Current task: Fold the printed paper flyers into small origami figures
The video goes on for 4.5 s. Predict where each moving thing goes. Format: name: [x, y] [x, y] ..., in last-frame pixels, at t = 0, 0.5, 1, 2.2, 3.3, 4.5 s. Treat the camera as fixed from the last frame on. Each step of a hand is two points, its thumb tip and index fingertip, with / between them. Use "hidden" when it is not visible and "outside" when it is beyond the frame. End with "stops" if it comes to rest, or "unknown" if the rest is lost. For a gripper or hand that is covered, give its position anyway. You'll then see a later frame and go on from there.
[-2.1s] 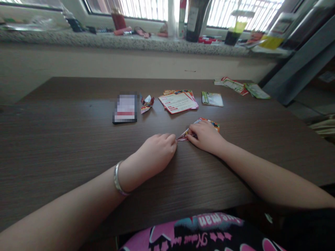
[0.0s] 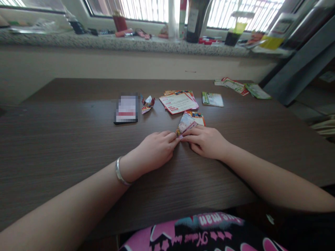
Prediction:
colorful printed paper flyer: [189, 123] [190, 123] [190, 124] [191, 127] [177, 132] [186, 146]
left hand: [173, 149]/[181, 141] [171, 148]/[175, 146] [171, 149]/[177, 146] [170, 148]/[175, 147] [182, 158]/[187, 157] [190, 179]/[176, 132]
right hand: [190, 143]/[181, 140] [190, 146]/[178, 141] [196, 138]/[191, 138] [213, 129]/[207, 133] [190, 136]/[188, 128] [192, 159]/[190, 128]

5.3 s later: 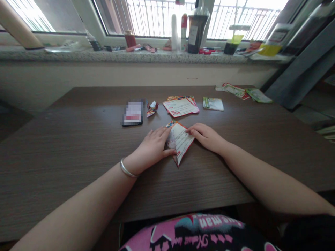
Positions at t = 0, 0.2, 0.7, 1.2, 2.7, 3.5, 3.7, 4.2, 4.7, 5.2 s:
colorful printed paper flyer: [180, 141] [180, 142] [178, 143] [176, 144] [176, 136] [178, 132] [178, 132] [179, 132] [177, 135] [177, 137]
left hand: [175, 151]/[172, 129] [173, 146]/[173, 127] [164, 127]/[166, 124] [160, 144]/[161, 142] unknown
right hand: [190, 131]/[185, 134] [189, 144]/[185, 138] [187, 155]/[182, 137] [193, 150]/[187, 141] [194, 142]/[191, 142] [193, 135]/[197, 139] [191, 137]/[197, 138] [194, 138]/[195, 135] [183, 141]/[192, 135] [189, 140]/[190, 137]

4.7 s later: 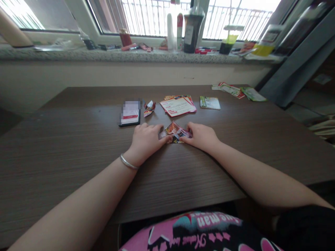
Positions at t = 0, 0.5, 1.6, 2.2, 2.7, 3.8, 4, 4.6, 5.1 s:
left hand: [171, 137]/[162, 129] [162, 138]/[162, 131] [158, 135]/[161, 136] [166, 152]/[170, 145] [168, 153]/[169, 147] [170, 139]/[165, 145] [168, 138]/[163, 143] [166, 139]/[161, 143] [164, 137]/[161, 141]
right hand: [180, 138]/[189, 133] [186, 138]/[187, 135] [189, 135]/[188, 135] [185, 146]/[181, 145] [184, 145]/[183, 146] [182, 145]/[179, 144] [183, 143]/[180, 142] [182, 143]/[178, 142] [181, 142]/[177, 141]

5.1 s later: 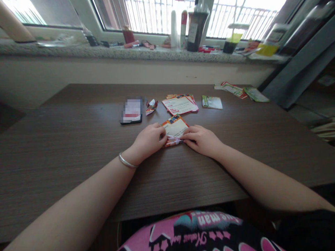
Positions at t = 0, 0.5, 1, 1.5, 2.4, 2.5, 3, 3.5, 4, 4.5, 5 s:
left hand: [167, 136]/[164, 140] [167, 134]/[163, 137] [167, 134]/[163, 138] [173, 141]/[174, 140] [172, 141]/[174, 135] [171, 141]/[174, 135] [175, 144]/[177, 135] [176, 146]/[180, 136] [173, 146]/[180, 137] stops
right hand: [184, 141]/[180, 140] [183, 142]/[179, 140] [183, 142]/[179, 139] [184, 139]/[180, 136] [184, 137]/[182, 136] [185, 137]/[184, 136] [185, 137]/[184, 137] [187, 137]/[185, 136] [187, 139]/[183, 138] [186, 140]/[182, 139] [191, 138]/[189, 139]

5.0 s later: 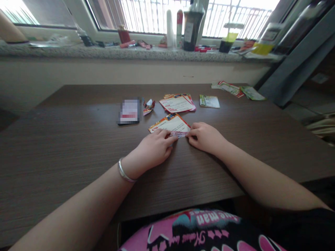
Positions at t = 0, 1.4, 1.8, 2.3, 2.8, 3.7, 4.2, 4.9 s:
colorful printed paper flyer: [171, 126] [171, 126] [172, 126] [171, 127] [172, 128] [176, 137] [174, 144] [172, 140]
left hand: [172, 146]/[178, 138] [173, 146]/[179, 137] [174, 144]/[178, 137] [165, 143]/[167, 141] [160, 142]/[160, 145] [164, 141]/[162, 138] [162, 138]/[169, 135] [169, 159]/[169, 132]
right hand: [189, 137]/[187, 138] [186, 139]/[181, 138] [186, 139]/[182, 139] [187, 140]/[183, 139] [193, 138]/[190, 139] [196, 130]/[189, 127] [191, 135]/[184, 133] [190, 138]/[183, 136]

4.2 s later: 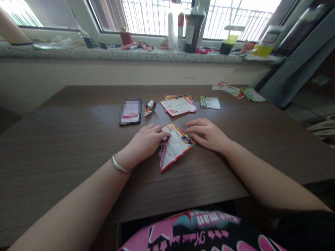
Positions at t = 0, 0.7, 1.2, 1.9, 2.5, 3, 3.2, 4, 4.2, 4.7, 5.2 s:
colorful printed paper flyer: [174, 144] [173, 140] [175, 134] [181, 135] [183, 132] [187, 131] [187, 131] [189, 132] [190, 131] [191, 132] [196, 132]
left hand: [163, 138]/[170, 136] [170, 159]/[170, 132] [170, 151]/[174, 132] [173, 147]/[179, 132] [174, 146]/[179, 131] [173, 146]/[180, 140] [175, 146]/[180, 145] [174, 151]/[181, 139] [175, 150]/[181, 136] [175, 152]/[183, 139] [173, 150]/[183, 140]
right hand: [192, 135]/[185, 133] [191, 139]/[184, 136] [188, 148]/[182, 140] [190, 157]/[180, 144] [188, 145]/[184, 145] [192, 135]/[197, 140] [192, 135]/[199, 139] [193, 134]/[198, 138] [194, 133]/[198, 135] [196, 131]/[199, 135] [200, 132]/[206, 137]

